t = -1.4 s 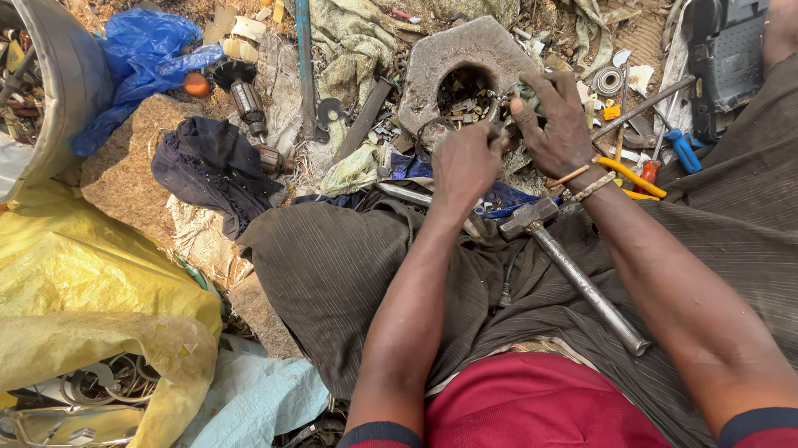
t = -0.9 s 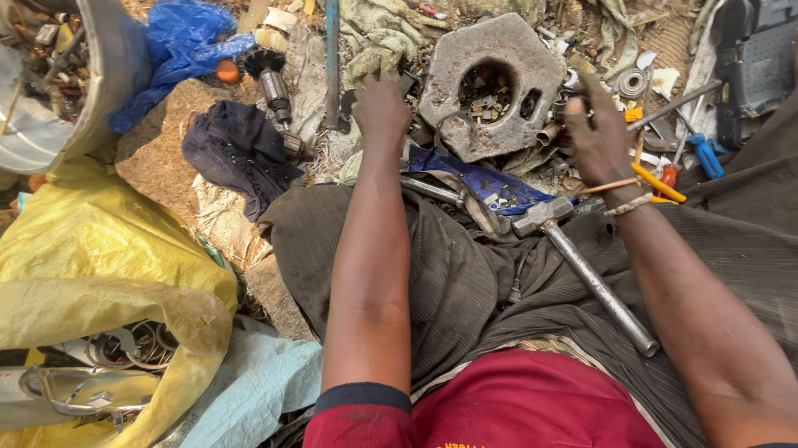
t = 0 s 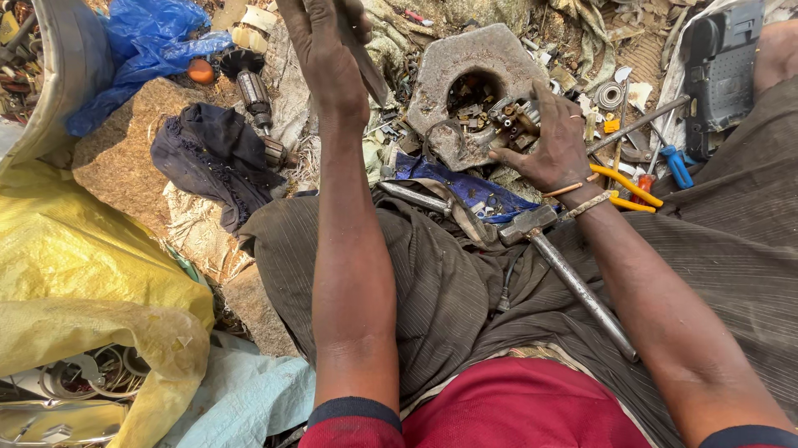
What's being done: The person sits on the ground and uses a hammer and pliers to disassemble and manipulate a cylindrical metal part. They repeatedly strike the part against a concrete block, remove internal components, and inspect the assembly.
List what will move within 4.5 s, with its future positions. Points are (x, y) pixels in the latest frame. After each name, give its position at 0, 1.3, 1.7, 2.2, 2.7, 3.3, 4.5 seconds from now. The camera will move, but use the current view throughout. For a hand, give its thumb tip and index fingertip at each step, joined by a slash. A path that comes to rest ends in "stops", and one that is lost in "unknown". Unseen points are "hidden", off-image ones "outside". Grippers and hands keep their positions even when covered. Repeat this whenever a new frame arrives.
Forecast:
flat steel chisel bar: (359, 52) (505, 72) (499, 92) (494, 98) (500, 37) (564, 143) (575, 148)
cylindrical metal part assembly: (515, 121) (538, 120) (535, 119) (521, 118) (525, 113) (524, 113) (537, 114)
left hand: (321, 0)/outside (520, 98)/(517, 90) (505, 108)/(488, 113) (495, 109)/(481, 113) (531, 33)/(530, 68) (617, 138)/(598, 127) (625, 131)/(600, 140)
right hand: (493, 159)/(531, 88) (508, 149)/(553, 90) (516, 140)/(545, 96) (533, 92)/(535, 86) (523, 115)/(531, 82) (555, 109)/(538, 94) (559, 105)/(554, 91)

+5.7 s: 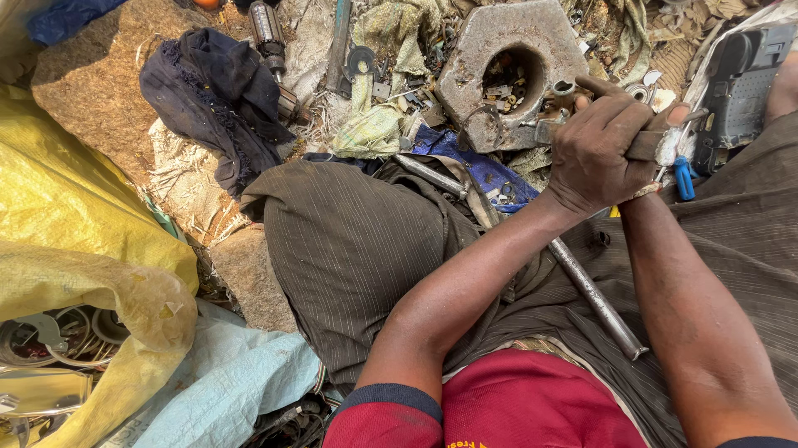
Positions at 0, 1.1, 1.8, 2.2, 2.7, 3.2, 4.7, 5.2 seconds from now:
steel hammer with metal handle: (579, 276) (579, 276) (579, 276) (579, 276) (579, 276) (579, 276) (739, 188) hidden
flat steel chisel bar: (605, 139) (553, 48) (601, 92) (599, 109) (612, 108) (606, 103) (608, 113) (605, 119)
cylindrical metal part assembly: (559, 100) (535, 145) hidden hidden hidden hidden hidden hidden
left hand: (662, 120)/(646, 119) (588, 25)/(569, 72) (640, 73)/(619, 84) (654, 95)/(644, 94) (646, 84)/(630, 100) (660, 85)/(639, 97) (632, 94)/(611, 106) (627, 101)/(606, 109)
right hand: (641, 101)/(595, 94) (550, 102)/(533, 137) (549, 131)/(564, 112) (555, 135)/(557, 116) (562, 129)/(560, 113) (564, 142)/(561, 117) (742, 184)/(735, 164) unknown

